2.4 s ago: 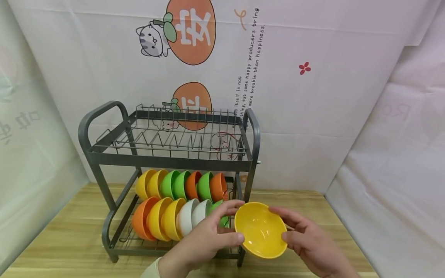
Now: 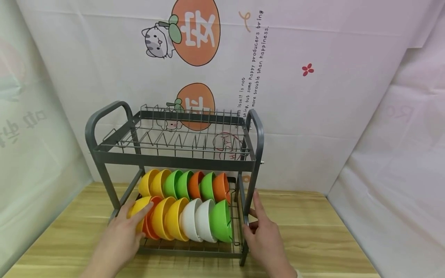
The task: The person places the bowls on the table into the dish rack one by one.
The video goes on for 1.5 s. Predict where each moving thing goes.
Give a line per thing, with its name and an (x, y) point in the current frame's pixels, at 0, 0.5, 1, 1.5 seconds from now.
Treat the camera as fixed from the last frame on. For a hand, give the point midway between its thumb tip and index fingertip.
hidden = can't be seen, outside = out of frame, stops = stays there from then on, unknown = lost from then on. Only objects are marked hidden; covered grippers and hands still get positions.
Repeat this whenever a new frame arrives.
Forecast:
yellow plastic bowl: (139, 210) (136, 212) (132, 214) (130, 217)
left hand: (154, 219) (149, 215) (143, 215) (143, 214)

